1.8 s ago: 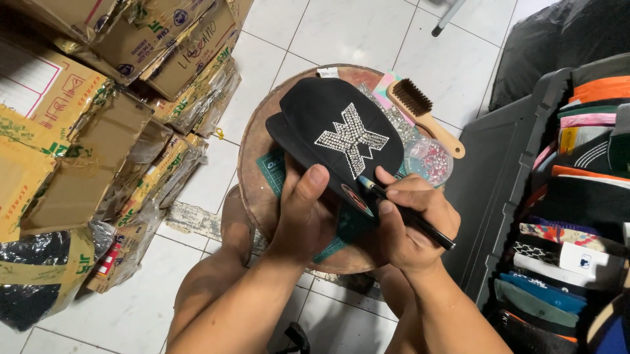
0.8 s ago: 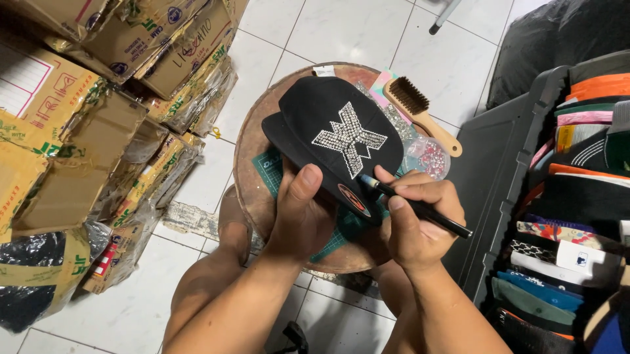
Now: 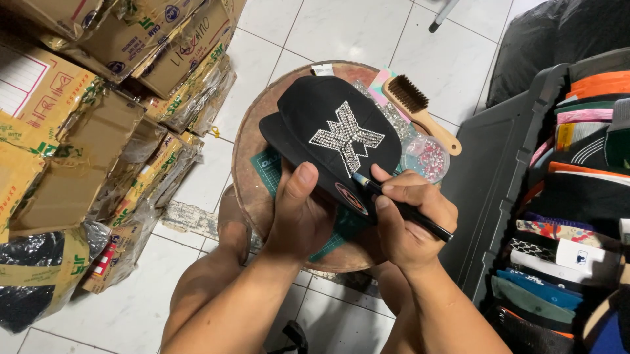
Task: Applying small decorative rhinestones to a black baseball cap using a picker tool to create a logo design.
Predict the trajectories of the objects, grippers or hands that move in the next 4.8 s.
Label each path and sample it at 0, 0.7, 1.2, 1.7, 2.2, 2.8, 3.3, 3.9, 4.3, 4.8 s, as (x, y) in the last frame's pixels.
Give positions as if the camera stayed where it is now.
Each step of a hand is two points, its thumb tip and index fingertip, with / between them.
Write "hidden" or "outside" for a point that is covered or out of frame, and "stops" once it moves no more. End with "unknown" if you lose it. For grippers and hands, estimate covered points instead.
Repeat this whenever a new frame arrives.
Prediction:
black baseball cap with rhinestone logo: (333, 142) (334, 144) (334, 146) (335, 146) (279, 117) (246, 101) (241, 101) (247, 103) stops
black rhinestone picker pen with blue tip: (403, 207) (404, 207) (401, 205) (404, 204) (476, 171) (404, 181) (393, 172) (398, 173) (369, 183) (406, 173)
left hand: (319, 169)/(318, 114) (314, 166)/(333, 116) (303, 159)/(338, 120) (298, 154)/(337, 121) (232, 139)/(260, 89) (190, 121)/(218, 70) (186, 118)/(212, 71) (192, 116)/(216, 70) stops
right hand: (378, 195)/(383, 194) (379, 197)/(385, 194) (376, 197)/(383, 195) (380, 194)/(387, 195) (461, 168)/(464, 165) (392, 181)/(389, 180) (380, 170)/(381, 165) (384, 171)/(385, 167) (357, 183)/(358, 180) (394, 174)/(396, 169)

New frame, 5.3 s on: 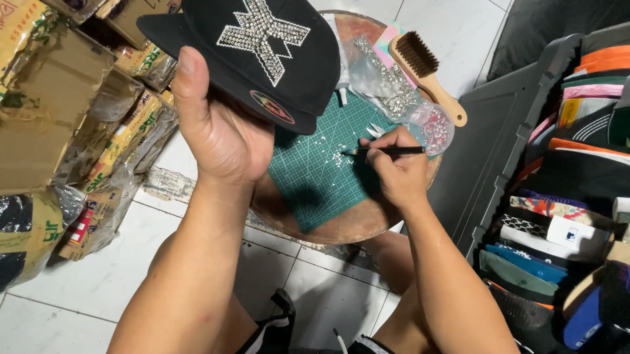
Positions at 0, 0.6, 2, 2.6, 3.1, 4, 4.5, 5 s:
black baseball cap with rhinestone logo: (248, 49) (246, 51) (328, 86) (330, 86) (331, 91) (281, 66) (244, 48) (247, 48)
black rhinestone picker pen with blue tip: (385, 151) (379, 153) (406, 165) (408, 164) (408, 168) (469, 145) (395, 152) (385, 159)
left hand: (185, 58)/(212, 3) (186, 59)/(213, 4) (324, 134)/(313, 60) (333, 140)/(309, 58) (316, 129)/(315, 65) (234, 80)/(266, 34) (179, 62)/(210, 6) (194, 60)/(221, 4)
right hand: (374, 149)/(374, 151) (368, 150)/(367, 155) (380, 153)/(389, 153) (387, 153)/(392, 153) (382, 156)/(390, 158) (462, 138)/(464, 136) (384, 153)/(384, 153) (375, 159)/(373, 162)

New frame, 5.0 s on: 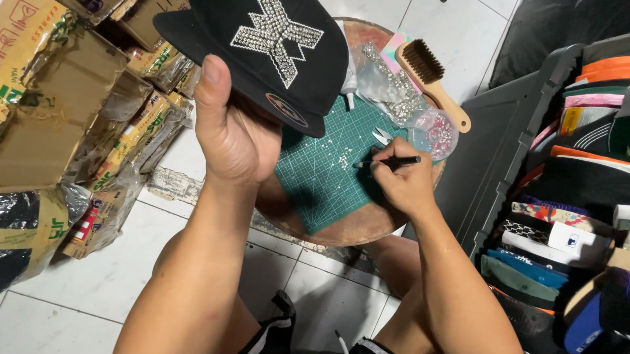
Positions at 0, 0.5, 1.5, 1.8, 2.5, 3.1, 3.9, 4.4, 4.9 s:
black baseball cap with rhinestone logo: (262, 51) (277, 55) (345, 91) (345, 90) (344, 91) (332, 92) (264, 53) (274, 54) (278, 55)
black rhinestone picker pen with blue tip: (389, 162) (410, 152) (421, 167) (419, 166) (416, 168) (473, 157) (407, 157) (399, 160) (413, 154)
left hand: (212, 62)/(238, 9) (244, 71)/(266, 20) (353, 134)/(334, 74) (358, 135)/(337, 72) (353, 133)/(332, 71) (307, 110)/(313, 67) (215, 60)/(244, 11) (235, 64)/(260, 15) (242, 65)/(268, 18)
right hand: (379, 162)/(377, 164) (396, 153)/(399, 154) (392, 155)/(405, 158) (391, 154)/(401, 156) (391, 155)/(399, 157) (457, 145)/(465, 145) (397, 159)/(394, 158) (388, 160)/(385, 162) (402, 155)/(400, 153)

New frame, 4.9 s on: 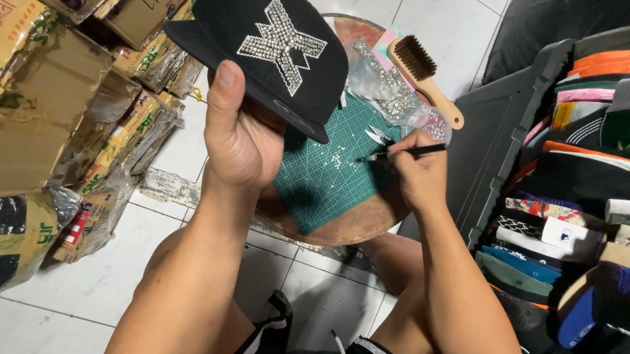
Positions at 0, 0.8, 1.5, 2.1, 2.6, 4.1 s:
black baseball cap with rhinestone logo: (264, 55) (342, 103) (342, 102) (342, 103) (342, 104) (350, 116)
black rhinestone picker pen with blue tip: (406, 152) (430, 167) (413, 179) (425, 172) (414, 174) (434, 157)
left hand: (227, 66)/(253, 17) (346, 134)/(331, 80) (360, 142)/(332, 89) (357, 142)/(331, 88) (361, 142)/(333, 89) (330, 117)/(358, 81)
right hand: (395, 154)/(393, 152) (405, 159)/(414, 156) (384, 166)/(390, 163) (398, 161)/(403, 159) (386, 163)/(392, 161) (412, 150)/(418, 147)

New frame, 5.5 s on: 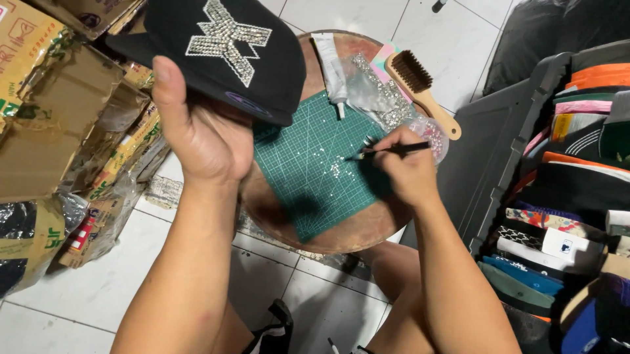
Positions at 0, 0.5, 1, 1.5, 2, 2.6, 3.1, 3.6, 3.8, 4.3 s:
black baseball cap with rhinestone logo: (215, 54) (220, 52) (233, 57) (247, 60) (252, 62) stops
black rhinestone picker pen with blue tip: (394, 150) (380, 155) (382, 153) (381, 153) (378, 154) (382, 152) (387, 148) (384, 148) (391, 147) (401, 153)
left hand: (156, 69)/(186, 14) (169, 65)/(199, 15) (196, 71)/(218, 22) (220, 76)/(235, 30) (230, 80)/(239, 32) (230, 81)/(239, 32) (229, 83)/(240, 34) (233, 82)/(243, 33) (229, 82)/(238, 31) (233, 82)/(244, 33)
right hand: (383, 155)/(379, 151) (368, 156)/(364, 156) (371, 154)/(369, 154) (369, 153)/(367, 154) (368, 155)/(363, 155) (371, 153)/(369, 153) (378, 150)/(374, 149) (370, 149)/(367, 154) (379, 147)/(375, 151) (384, 155)/(382, 152)

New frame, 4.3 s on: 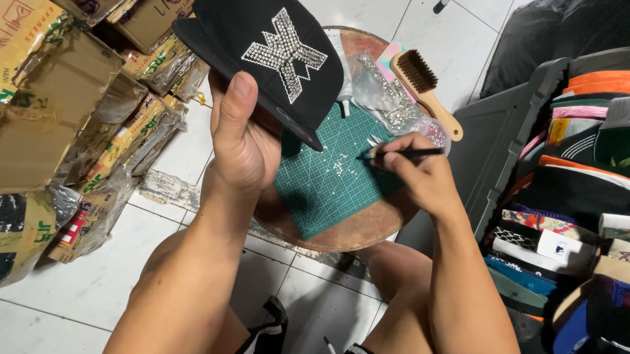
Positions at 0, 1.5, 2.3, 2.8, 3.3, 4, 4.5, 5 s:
black rhinestone picker pen with blue tip: (406, 153) (406, 137) (413, 132) (410, 136) (411, 135) (409, 131) (410, 132) (405, 125)
right hand: (388, 155)/(386, 152) (377, 147)/(396, 132) (370, 152)/(400, 132) (384, 138)/(386, 134) (429, 122)/(374, 128) (376, 145)/(383, 133) (387, 134)/(376, 135) (367, 145)/(375, 138)

